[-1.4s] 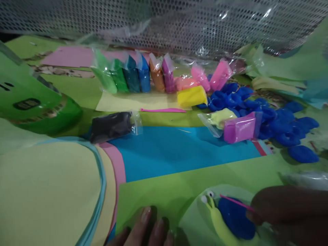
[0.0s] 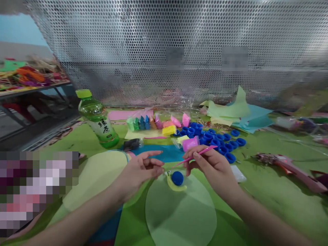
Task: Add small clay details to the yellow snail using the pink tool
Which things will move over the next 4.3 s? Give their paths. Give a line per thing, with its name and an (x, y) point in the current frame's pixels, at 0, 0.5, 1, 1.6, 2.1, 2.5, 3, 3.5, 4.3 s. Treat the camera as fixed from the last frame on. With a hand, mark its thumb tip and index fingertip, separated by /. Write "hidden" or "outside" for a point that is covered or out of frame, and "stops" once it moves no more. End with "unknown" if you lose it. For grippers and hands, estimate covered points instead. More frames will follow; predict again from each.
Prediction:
pink clay sculpting tool: (193, 157) (188, 165) (187, 171) hidden hidden hidden (176, 171) (179, 169) (175, 170)
left hand: (165, 167)/(161, 152) (161, 185)/(161, 161) (156, 194)/(159, 160) (163, 182)/(164, 166) (164, 183)/(162, 165) (165, 184)/(161, 168) (162, 187)/(163, 171) (157, 183)/(162, 166) (159, 176)/(162, 168)
right hand: (193, 152)/(188, 158) (191, 165)/(184, 166) (196, 172)/(187, 169) unknown

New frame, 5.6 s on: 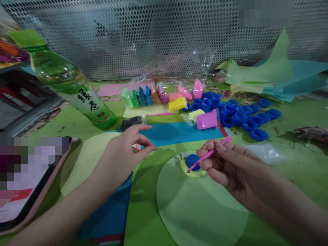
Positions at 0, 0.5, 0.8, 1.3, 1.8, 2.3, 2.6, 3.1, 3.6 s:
pink clay sculpting tool: (209, 154) (206, 154) (202, 155) (200, 161) (204, 159) (206, 163) (213, 164) (227, 157) (217, 155)
left hand: (157, 144)/(153, 129) (160, 150)/(159, 136) (171, 191)/(179, 176) (160, 197)/(172, 183) (168, 171)/(147, 119) (179, 182)/(164, 128) (176, 184)/(166, 134) (176, 181)/(172, 147) (168, 176)/(174, 180)
right hand: (212, 147)/(210, 147) (208, 145)/(207, 148) (203, 151)/(200, 153) (199, 153)/(195, 159) (204, 148)/(204, 156) (208, 151)/(207, 164) (210, 155)/(205, 168) (230, 147)/(224, 159) (215, 148)/(209, 160)

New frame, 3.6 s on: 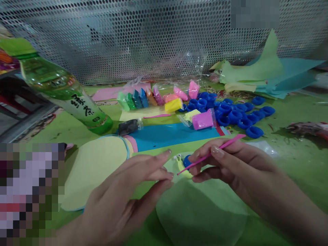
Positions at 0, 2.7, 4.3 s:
pink clay sculpting tool: (210, 155) (202, 164) (191, 174)
left hand: (163, 179)/(169, 182) (150, 200)/(160, 188) (171, 204)/(171, 163)
right hand: (208, 149)/(203, 161) (200, 159)/(193, 171) (191, 159)/(191, 174)

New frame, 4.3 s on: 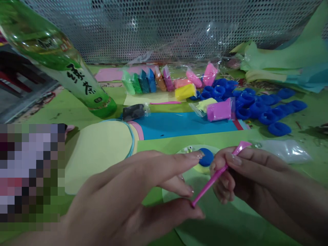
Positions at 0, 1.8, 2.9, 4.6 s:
pink clay sculpting tool: (220, 172) (258, 159) (252, 160) (262, 133)
left hand: (189, 205)/(196, 157) (166, 195)/(194, 188) (170, 200)/(187, 181) (143, 134)/(146, 102)
right hand: (220, 154)/(219, 172) (245, 159)/(240, 175) (247, 161)/(238, 177) (268, 124)/(265, 135)

